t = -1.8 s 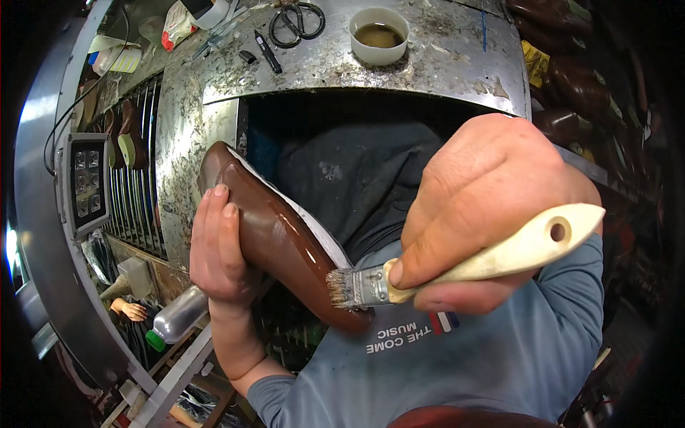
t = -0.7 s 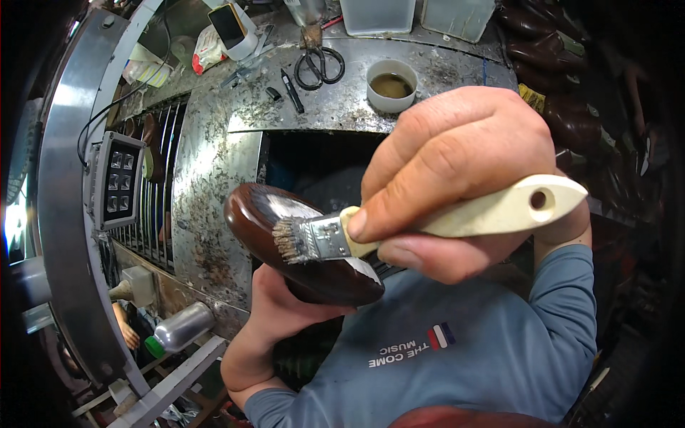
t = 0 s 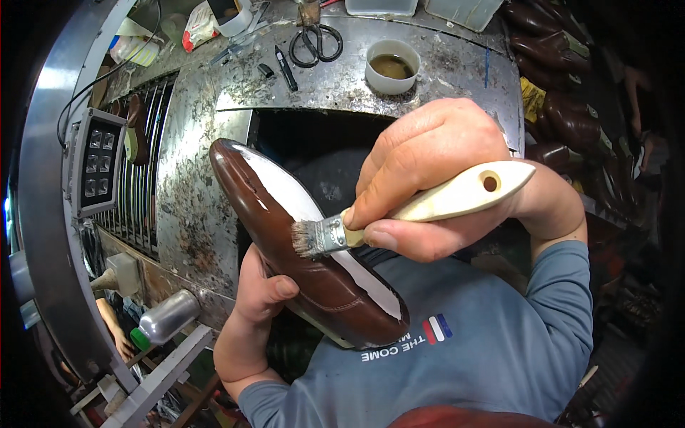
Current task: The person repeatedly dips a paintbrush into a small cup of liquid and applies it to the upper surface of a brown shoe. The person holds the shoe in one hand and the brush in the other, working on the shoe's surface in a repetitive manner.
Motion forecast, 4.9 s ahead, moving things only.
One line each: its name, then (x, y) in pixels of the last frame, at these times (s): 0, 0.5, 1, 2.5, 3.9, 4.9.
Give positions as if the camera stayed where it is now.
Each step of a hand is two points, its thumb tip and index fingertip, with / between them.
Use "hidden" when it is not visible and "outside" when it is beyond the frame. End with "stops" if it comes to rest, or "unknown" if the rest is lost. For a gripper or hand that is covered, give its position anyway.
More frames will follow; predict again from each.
paintbrush with cream handle: (412, 208) (427, 243) (408, 63) (460, 246) (311, 198) (446, 127)
brown leather shoe: (305, 248) (304, 252) (316, 252) (304, 253) (330, 289) (163, 184)
left hand: (293, 286)/(305, 219) (257, 266)/(286, 226) (235, 255)/(271, 222) (225, 239)/(268, 205) (341, 170)/(377, 160) (149, 197)/(137, 198)
right hand: (374, 228)/(363, 217) (396, 271)/(393, 256) (400, 66)/(400, 57) (403, 276)/(404, 266) (322, 271)/(296, 254) (462, 129)/(446, 118)

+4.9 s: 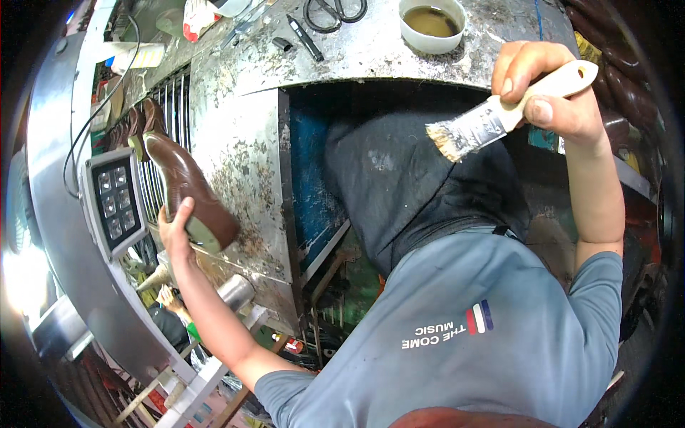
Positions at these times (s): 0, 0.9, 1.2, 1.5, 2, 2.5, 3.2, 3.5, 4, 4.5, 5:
paintbrush with cream handle: (514, 109) (522, 79) (546, 101) (602, 101) (597, 20) hidden hidden (512, 33) (447, 7) (459, 10) (473, 22)
brown leather shoe: (193, 195) (174, 125) (166, 128) stops
brown leather shoe: hidden hidden hidden hidden hidden hidden (548, 204) (420, 217) (365, 232) (346, 215) (332, 271)
left hand: (186, 199)/(174, 199) (166, 130)/(159, 142) (160, 147)/(155, 147) (247, 169)/(239, 156) (361, 193)/(347, 173) (358, 208)/(343, 192) (439, 260)/(460, 153) (390, 301)/(442, 195) (353, 273)/(354, 209) (318, 260)/(321, 205) (327, 235)/(298, 212)
right hand: (535, 116)/(511, 96) (541, 81)/(525, 66) (554, 110)/(536, 85) (586, 102)/(585, 75) unknown

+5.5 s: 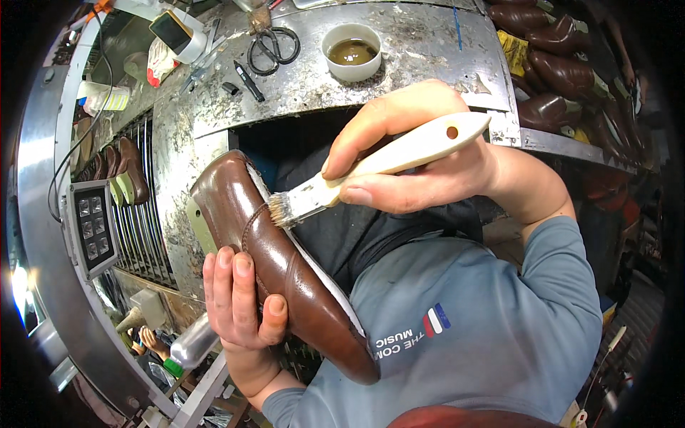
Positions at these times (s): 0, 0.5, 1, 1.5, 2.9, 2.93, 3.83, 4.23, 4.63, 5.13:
paintbrush with cream handle: (377, 165) (374, 178) (421, 256) (422, 287) (364, 225) (364, 226) (366, 38) (376, 32) (364, 205) (413, 259)
left hand: (277, 304)/(261, 275) (263, 298)/(257, 284) (247, 250)/(216, 234) (254, 241)/(207, 218) (262, 307)/(283, 239) (258, 305)/(282, 239) (251, 287)/(273, 248) (238, 281)/(253, 240) (241, 277)/(264, 240) (223, 267)/(257, 233)
right hand: (349, 196)/(338, 166) (344, 213)/(329, 192) (384, 287)/(371, 265) (392, 319)/(372, 290) (323, 248)/(312, 239) (326, 251)/(316, 242) (357, 46)/(357, 34) (356, 42)/(351, 31) (331, 247)/(324, 231) (366, 290)/(364, 278)

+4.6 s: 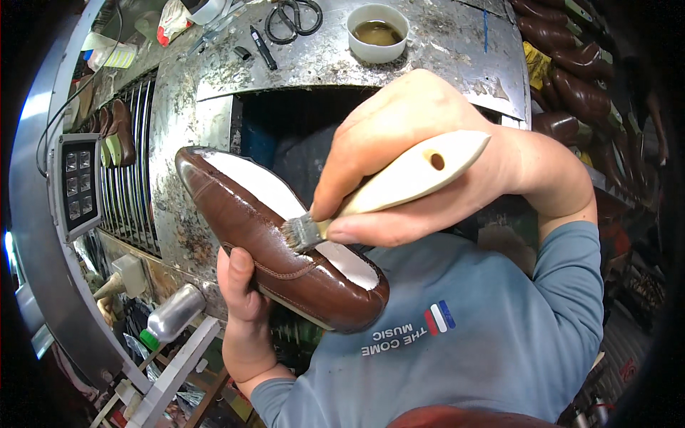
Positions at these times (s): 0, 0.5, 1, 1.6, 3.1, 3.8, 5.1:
paintbrush with cream handle: (385, 186) (432, 251) (444, 272) (349, 221) (447, 94) (441, 75) (592, 44)
brown leather shoe: (283, 242) (282, 238) (294, 249) (284, 289) (142, 187) (137, 124) (132, 122)
left hand: (231, 251)/(259, 212) (212, 237)/(251, 205) (259, 214)/(304, 182) (343, 206)/(402, 199) (136, 198)/(128, 196) (139, 125)/(118, 132) (229, 206)/(211, 194)
right hand: (342, 228)/(336, 209) (376, 280)/(376, 266) (367, 293)/(354, 274) (343, 243)/(322, 226) (470, 102)/(446, 85) (452, 74)/(444, 75) (590, 44)/(597, 38)

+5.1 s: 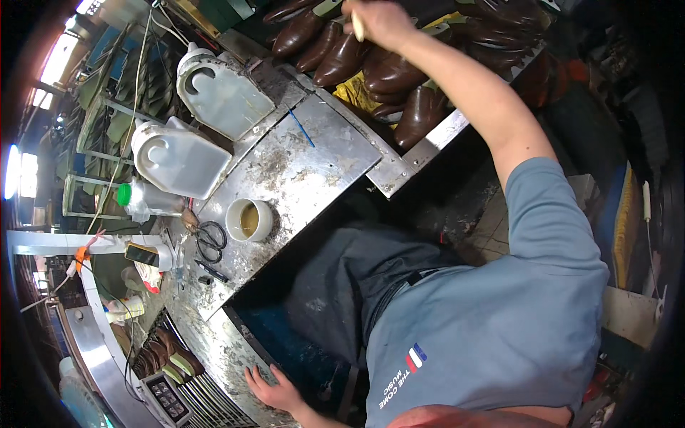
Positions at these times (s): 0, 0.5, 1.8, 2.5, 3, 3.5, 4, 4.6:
paintbrush with cream handle: (355, 21) (343, 65) (240, 210) (267, 321) (262, 333) (291, 352) (289, 363) (228, 374)
brown leather shoe: (375, 34) (326, 233) (289, 384) (290, 387) (285, 387) (288, 382) (287, 379) (283, 373)
left hand: (270, 370)/(254, 370) (322, 344)/(268, 293) (321, 367)/(283, 354) (291, 407)/(278, 402) (293, 410)/(279, 402) (273, 388)/(261, 387) (273, 372)/(241, 374) (319, 369)/(278, 355)
right hand: (355, 23)/(350, 11) (300, 133)/(266, 78) (237, 223)/(233, 212) (271, 338)/(256, 330) (262, 356)/(254, 350) (291, 375)/(280, 369) (292, 384)/(277, 371) (236, 398)/(219, 385)

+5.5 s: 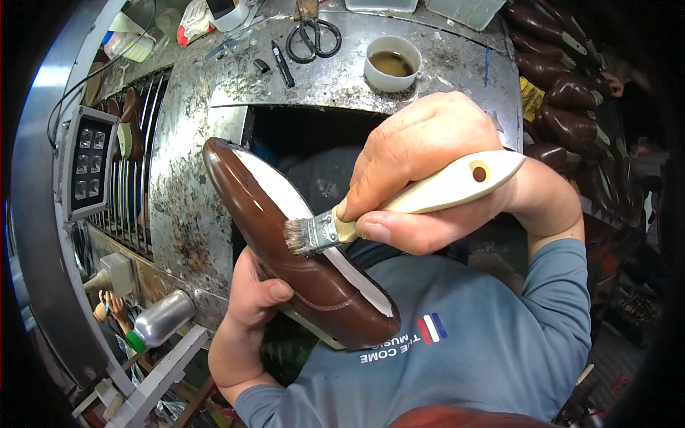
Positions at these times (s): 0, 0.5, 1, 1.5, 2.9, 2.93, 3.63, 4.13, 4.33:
paintbrush with cream handle: (407, 203) (423, 247) (407, 61) (420, 50) (451, 255) (449, 254) (314, 230) (312, 206) (352, 178)
brown leather shoe: (300, 246) (295, 254) (289, 254) (285, 256) (291, 256) (293, 257) (280, 315) (341, 276) (331, 264)
left hand: (286, 288)/(300, 225) (251, 261)/(280, 226) (241, 265)/(267, 235) (217, 259)/(256, 228) (248, 229)/(282, 203) (255, 228)/(290, 202) (349, 229)/(404, 225) (364, 238)/(423, 238) (352, 235)/(411, 236)
right hand: (365, 222)/(356, 207) (394, 274)/(393, 263) (400, 65)/(402, 55) (406, 55)/(407, 41) (399, 301)/(397, 287) (401, 301)/(399, 285) (327, 264)/(316, 253) (318, 259)/(302, 247) (332, 243)/(311, 228)

